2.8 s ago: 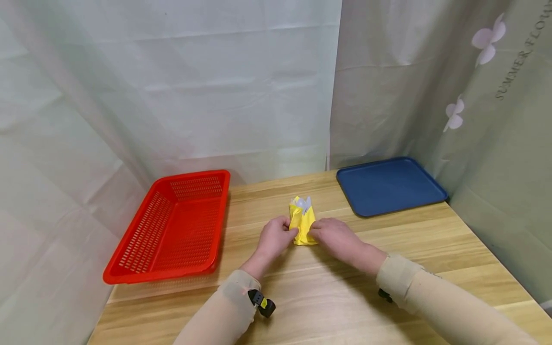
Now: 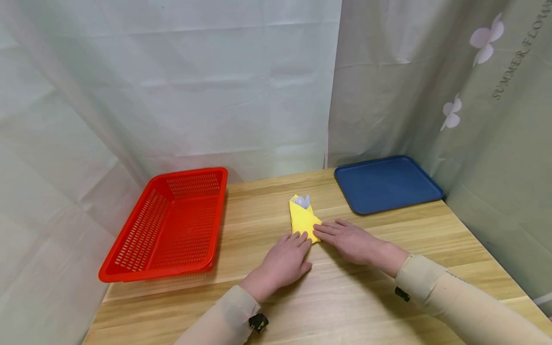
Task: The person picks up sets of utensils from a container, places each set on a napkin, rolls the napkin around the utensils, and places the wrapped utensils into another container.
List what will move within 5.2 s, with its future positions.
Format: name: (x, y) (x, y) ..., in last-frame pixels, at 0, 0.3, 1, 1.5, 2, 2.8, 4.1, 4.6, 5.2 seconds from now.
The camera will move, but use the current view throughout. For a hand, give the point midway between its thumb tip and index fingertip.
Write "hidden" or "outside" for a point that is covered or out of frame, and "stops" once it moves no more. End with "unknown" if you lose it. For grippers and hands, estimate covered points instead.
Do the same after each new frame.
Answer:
right hand: (315, 238) (315, 237) (322, 228) (311, 239) stops

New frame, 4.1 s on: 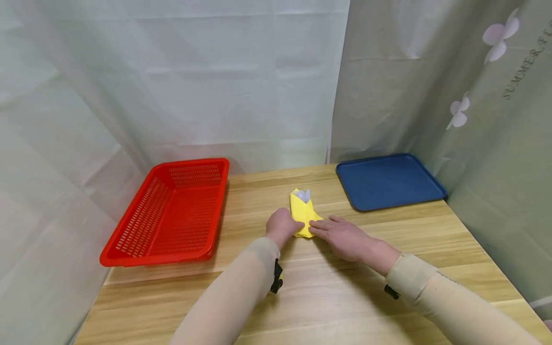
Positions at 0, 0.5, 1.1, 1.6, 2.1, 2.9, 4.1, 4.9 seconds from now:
yellow napkin wrapped around plastic utensils: (303, 214) (304, 214) (303, 214) (303, 213) (301, 211) (295, 201) (291, 200) (286, 203)
left hand: (287, 223) (287, 227) (291, 226) (292, 224) (294, 222) (294, 213) (290, 213) (288, 215)
right hand: (311, 234) (311, 234) (309, 237) (308, 237) (310, 236) (304, 227) (299, 208) (296, 214)

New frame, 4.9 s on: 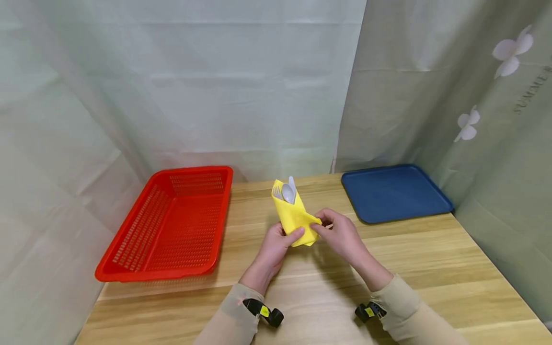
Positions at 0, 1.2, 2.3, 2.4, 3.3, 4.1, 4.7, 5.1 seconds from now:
yellow napkin wrapped around plastic utensils: (293, 214) (286, 211) (284, 211) (284, 211) (285, 211) (286, 210) (284, 207) (280, 204)
left hand: (295, 225) (287, 221) (288, 220) (288, 220) (290, 220) (288, 219) (285, 217) (279, 216)
right hand: (303, 226) (307, 214) (293, 221) (292, 221) (295, 221) stops

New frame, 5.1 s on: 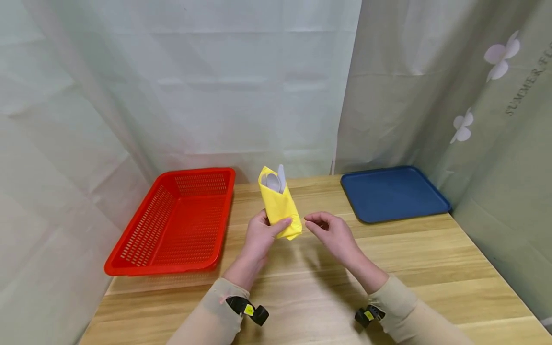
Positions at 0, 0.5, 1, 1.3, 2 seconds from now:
yellow napkin wrapped around plastic utensils: (279, 203) (269, 200) (254, 198) (244, 197) (214, 197)
left hand: (279, 215) (267, 213) (250, 211) (240, 210) (208, 211)
right hand: (296, 222) (291, 225) (276, 229) (266, 233) (238, 244)

